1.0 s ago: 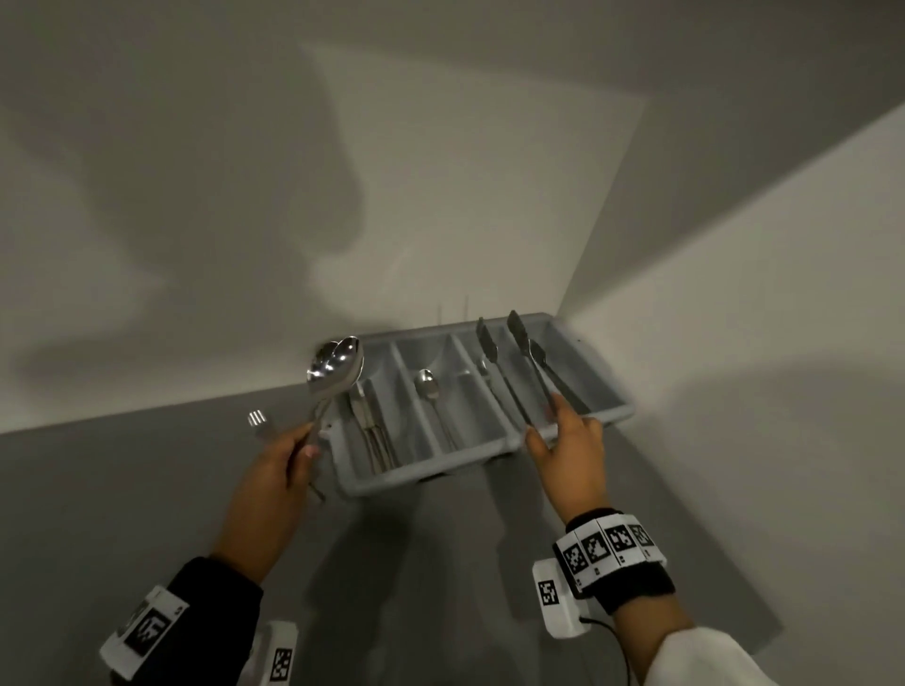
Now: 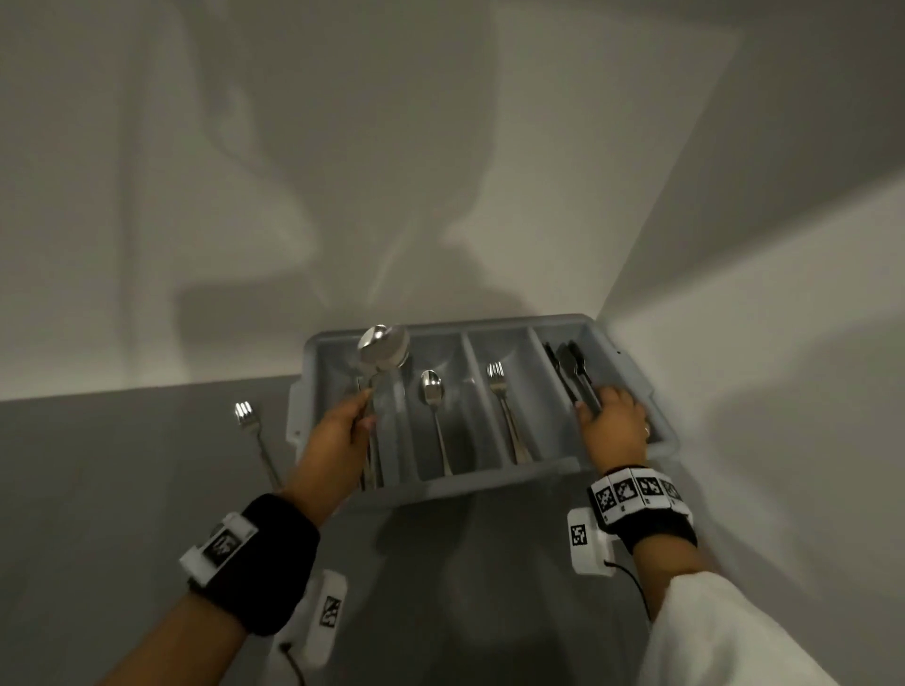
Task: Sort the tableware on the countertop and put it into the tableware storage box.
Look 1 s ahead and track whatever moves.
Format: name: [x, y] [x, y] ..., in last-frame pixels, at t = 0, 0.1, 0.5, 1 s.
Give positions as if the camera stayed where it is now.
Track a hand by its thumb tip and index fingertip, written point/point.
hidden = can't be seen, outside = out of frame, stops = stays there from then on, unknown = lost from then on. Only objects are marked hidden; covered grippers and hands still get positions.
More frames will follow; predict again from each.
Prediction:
bunch of silver spoons: [372, 379] [406, 383] [436, 413] [424, 428]
pair of table knives: [577, 382] [576, 390] [586, 400] [586, 400]
left hand: [368, 414]/[381, 389] [403, 420]/[423, 393] [460, 448]/[456, 447] [421, 453]/[437, 435]
right hand: [581, 406]/[595, 393] [575, 420]/[587, 397] [568, 533]/[569, 501] [508, 572]/[505, 538]

